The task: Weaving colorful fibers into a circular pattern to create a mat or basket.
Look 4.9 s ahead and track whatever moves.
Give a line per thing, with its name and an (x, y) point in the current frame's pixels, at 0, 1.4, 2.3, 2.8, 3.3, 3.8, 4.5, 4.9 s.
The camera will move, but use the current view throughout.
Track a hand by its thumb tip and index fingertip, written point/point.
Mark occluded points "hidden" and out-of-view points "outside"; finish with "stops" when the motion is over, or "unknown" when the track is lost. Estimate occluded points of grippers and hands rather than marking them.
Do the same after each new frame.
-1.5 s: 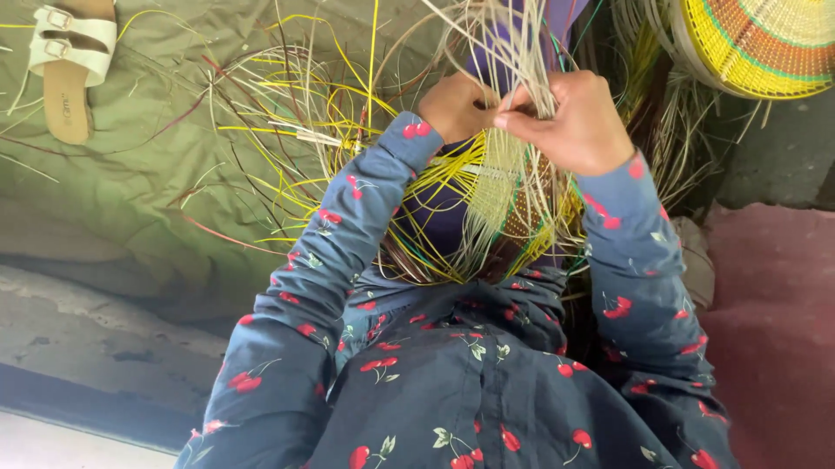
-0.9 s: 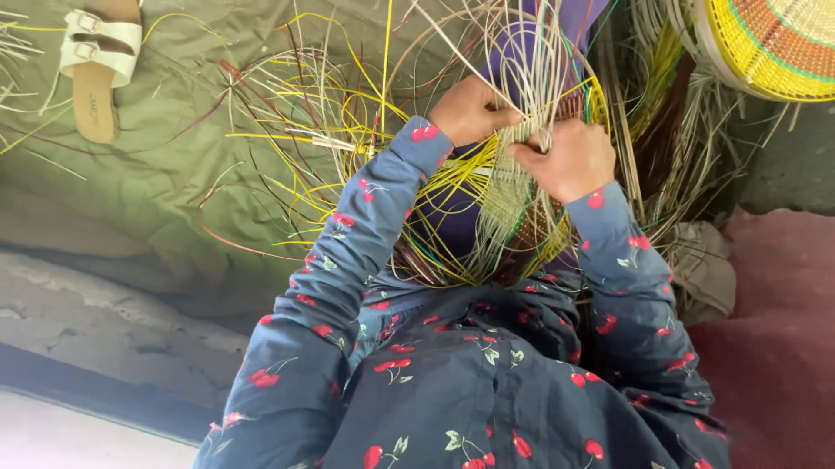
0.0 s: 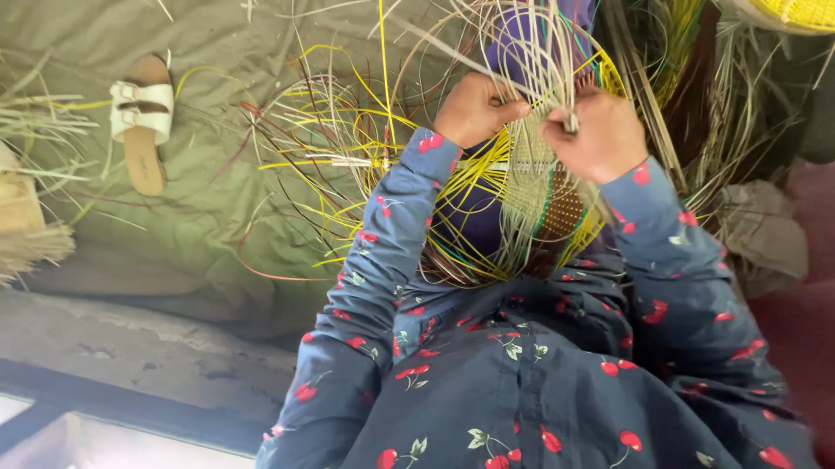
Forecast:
partly woven striped mat: (535, 195) (554, 175) (546, 186) (544, 191) (541, 192) (541, 193) (550, 187) (548, 191)
bundle of pale straw fibers: (558, 81) (513, 33) (599, 35) (565, 83) (566, 81) (546, 91) (550, 49) (562, 49)
left hand: (529, 108)/(526, 110) (524, 99)/(521, 85) (541, 98)/(531, 108) (546, 105)/(544, 103) (535, 109)/(537, 105) (542, 103)/(544, 105) (543, 99)/(533, 101) (541, 105)/(539, 107)
right hand: (543, 118)/(553, 130) (521, 64)/(544, 73) (556, 82)/(553, 82) (548, 129)/(571, 129) (551, 131)/(551, 130) (547, 139)/(565, 130) (547, 80)/(540, 91) (540, 89)/(539, 90)

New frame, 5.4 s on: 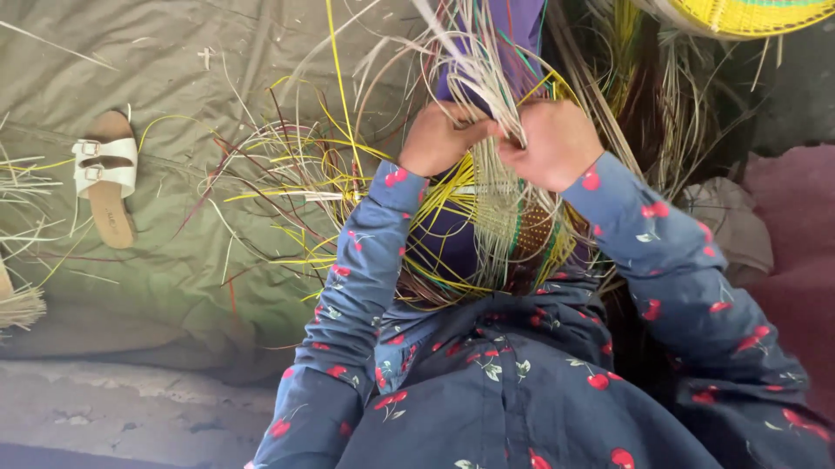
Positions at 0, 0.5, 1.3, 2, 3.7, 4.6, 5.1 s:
partly woven striped mat: (504, 211) (510, 213) (508, 214) (503, 215) (519, 203) (517, 216) (523, 209)
bundle of pale straw fibers: (504, 104) (502, 70) (489, 95) (510, 103) (503, 48) (503, 93) (493, 38)
left hand: (503, 124)/(502, 119) (499, 131)/(500, 123) (483, 125)/(496, 118) (496, 125)/(499, 119) (501, 116)/(498, 120) (504, 113)/(508, 119) (509, 123)/(495, 104)
right hand: (495, 142)/(517, 141) (493, 104)/(506, 126) (483, 132)/(491, 129) (495, 147)/(520, 145) (475, 50)/(450, 51) (500, 140)/(542, 139) (497, 75)/(513, 90)

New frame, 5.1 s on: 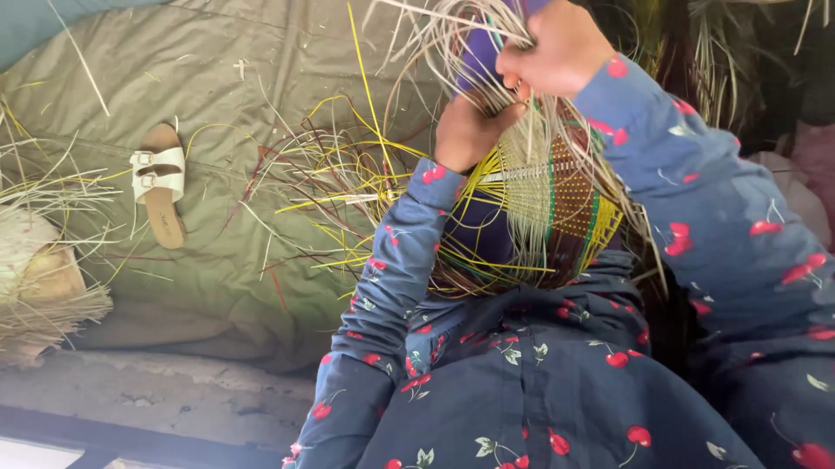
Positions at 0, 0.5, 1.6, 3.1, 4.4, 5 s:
partly woven striped mat: (540, 193) (540, 191) (548, 185) (555, 186) (563, 181) (560, 193)
bundle of pale straw fibers: (502, 26) (493, 32) (566, 38) (537, 21) (542, 2) (573, 32)
left hand: (522, 108)/(509, 91) (520, 97)/(514, 82) (530, 98)/(530, 95) (539, 101)/(533, 93) (548, 88)/(538, 98) (563, 91)/(554, 100)
right hand: (507, 62)/(523, 75) (506, 80)/(521, 70) (556, 90)/(555, 95) (532, 66)/(529, 70) unknown

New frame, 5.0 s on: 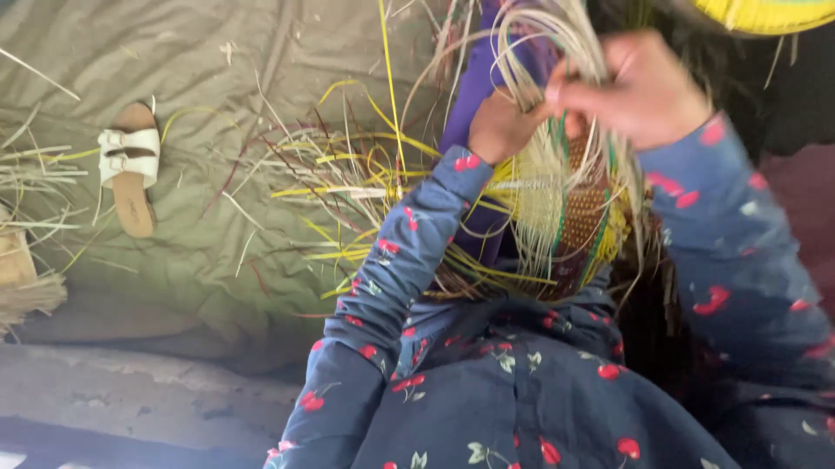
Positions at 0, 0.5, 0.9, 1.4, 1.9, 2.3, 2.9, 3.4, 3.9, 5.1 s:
partly woven striped mat: (553, 198) (553, 201) (556, 203) (538, 189) (525, 195) (526, 200) (545, 199) (541, 197) (543, 193) (538, 190)
bundle of pale straw fibers: (577, 42) (578, 68) (590, 74) (563, 63) (584, 71) (595, 66) (616, 36) (584, 37) (654, 59) outside
left hand: (561, 99)/(550, 107) (556, 99)/(547, 96) (559, 106)/(549, 112) (546, 92)/(520, 93) (544, 101)/(524, 98) (545, 103)/(520, 105) (566, 119)/(541, 113) (572, 111)/(546, 101) (568, 113)/(545, 114) (559, 92)/(530, 86)
right hand: (553, 93)/(555, 95) (560, 126)/(569, 147) (565, 136)/(591, 143) (544, 119)/(578, 122) (553, 143)/(543, 150) (541, 145)/(548, 143) (588, 93)/(582, 86) (555, 100)/(560, 92) (606, 134)/(608, 116) (568, 51)/(575, 48)

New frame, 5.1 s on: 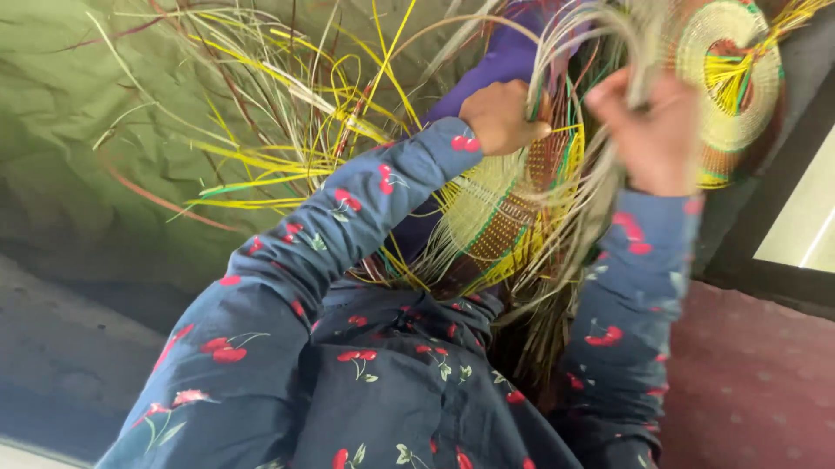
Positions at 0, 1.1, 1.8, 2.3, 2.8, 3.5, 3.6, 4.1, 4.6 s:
bundle of pale straw fibers: (637, 55) (584, 101) (594, 60) (584, 65) (588, 88) (568, 104) (608, 108) (583, 101) (580, 95)
left hand: (551, 130)/(527, 112) (547, 125)/(527, 119) (549, 130)/(529, 119) (543, 124)/(532, 115) (550, 113)/(524, 124) (538, 118)/(520, 123) (549, 123)/(536, 125) (545, 123)/(537, 125) (537, 110)/(518, 110)
right hand: (598, 91)/(605, 92) (536, 166)/(549, 169) (555, 97)/(557, 99) (548, 99)/(548, 105) (547, 134)/(552, 136) (525, 153)/(526, 148) (550, 156)/(553, 158) (555, 148)/(546, 149) (538, 141)/(551, 164)

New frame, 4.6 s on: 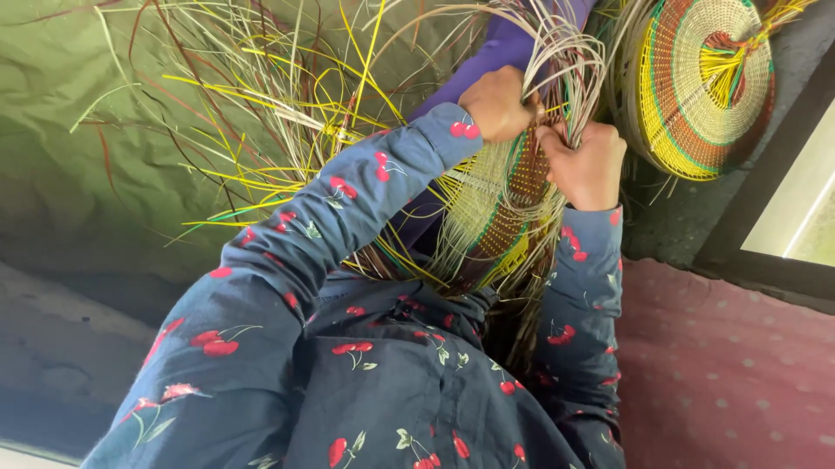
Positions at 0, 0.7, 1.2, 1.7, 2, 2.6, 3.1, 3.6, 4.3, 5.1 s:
partly woven striped mat: (497, 195) (506, 203) (508, 197) (505, 200) (508, 196) (505, 200) (506, 197) (508, 202) (508, 199) (518, 185)
bundle of pale straw fibers: (583, 85) (618, 84) (603, 40) (609, 82) (615, 96) (602, 86) (604, 85) (597, 87) (618, 83) (642, 57)
left hand: (539, 99)/(519, 99) (554, 126)/(521, 114) (550, 112)/(545, 93) (564, 117)/(539, 121) (566, 106)/(539, 119) (559, 110)/(546, 114) (563, 109)/(544, 114) (564, 111)/(537, 114) (556, 117)/(537, 117) (566, 84)/(557, 95)
right hand: (540, 131)/(553, 155) (565, 124)/(564, 135) (566, 83)/(567, 88) (554, 134)/(555, 140) (568, 166)/(558, 166) (552, 131)/(559, 137) (556, 124)/(557, 127) (553, 133)/(553, 151) (562, 123)/(561, 137) (586, 87)/(590, 85)

